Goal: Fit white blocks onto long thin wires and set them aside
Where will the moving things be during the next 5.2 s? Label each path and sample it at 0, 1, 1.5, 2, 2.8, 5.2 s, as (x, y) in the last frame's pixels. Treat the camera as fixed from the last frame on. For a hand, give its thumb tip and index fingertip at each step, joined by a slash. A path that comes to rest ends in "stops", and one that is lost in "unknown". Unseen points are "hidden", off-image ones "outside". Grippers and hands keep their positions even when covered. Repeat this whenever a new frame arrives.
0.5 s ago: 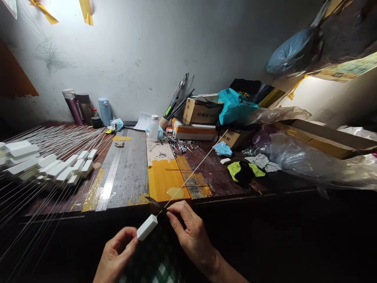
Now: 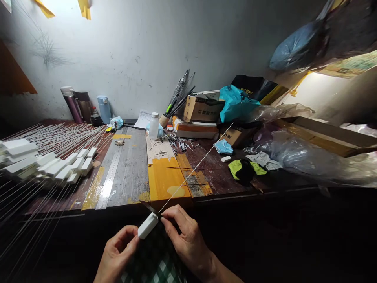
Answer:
white rectangular block: (148, 226) (137, 219) hidden hidden (140, 229) hidden
long thin wire: (194, 170) (179, 164) hidden hidden (192, 182) hidden
flat dark metal blade: (151, 208) (174, 180) (181, 172) stops
left hand: (141, 234)/(141, 238) (136, 226)/(138, 215) unknown
right hand: (166, 219)/(162, 222) (186, 215)/(181, 209) (191, 172)/(187, 172) (200, 186)/(194, 186) (163, 243)/(158, 249) (118, 186)/(113, 187)

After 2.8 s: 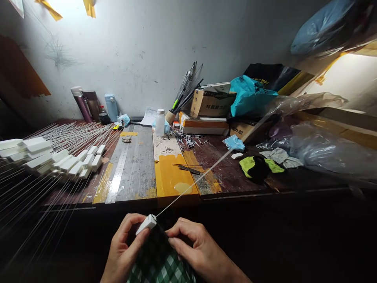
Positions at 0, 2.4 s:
right hand: (170, 240)/(165, 245) (125, 183)/(121, 184)

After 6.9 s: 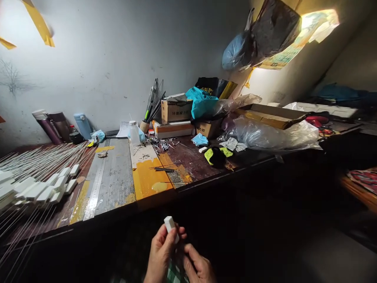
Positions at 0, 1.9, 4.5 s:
white rectangular block: (171, 228) (168, 219) (170, 213)
left hand: (174, 227)/(177, 225) (171, 209)/(171, 214) (174, 207)/(173, 207)

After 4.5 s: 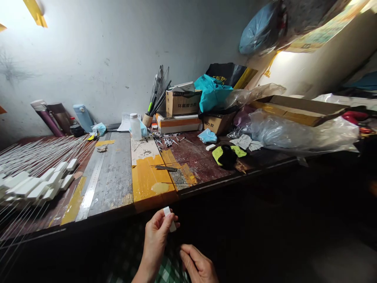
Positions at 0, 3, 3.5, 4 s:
white rectangular block: (170, 219) (162, 216) stops
long thin wire: (180, 250) (174, 252) (174, 249) (173, 240)
left hand: (174, 213)/(174, 212) (165, 209)/(166, 209) stops

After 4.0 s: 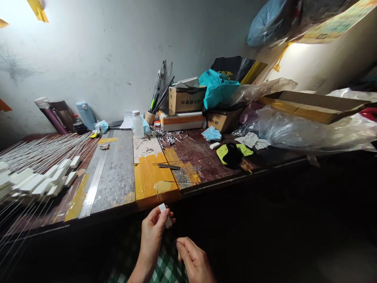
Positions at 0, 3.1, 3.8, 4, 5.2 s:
long thin wire: (176, 240) (180, 250) (178, 251) (178, 250) (175, 237)
right hand: (179, 243)/(175, 255) (184, 251)/(178, 254) (182, 250)/(180, 261) (182, 248)/(178, 260) (177, 238)/(174, 243)

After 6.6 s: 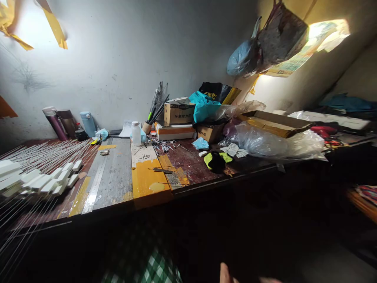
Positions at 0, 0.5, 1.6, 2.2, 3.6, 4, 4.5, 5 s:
white rectangular block: (182, 225) (200, 245) (158, 204) (157, 208) (160, 205) (160, 206) (160, 205) (163, 201)

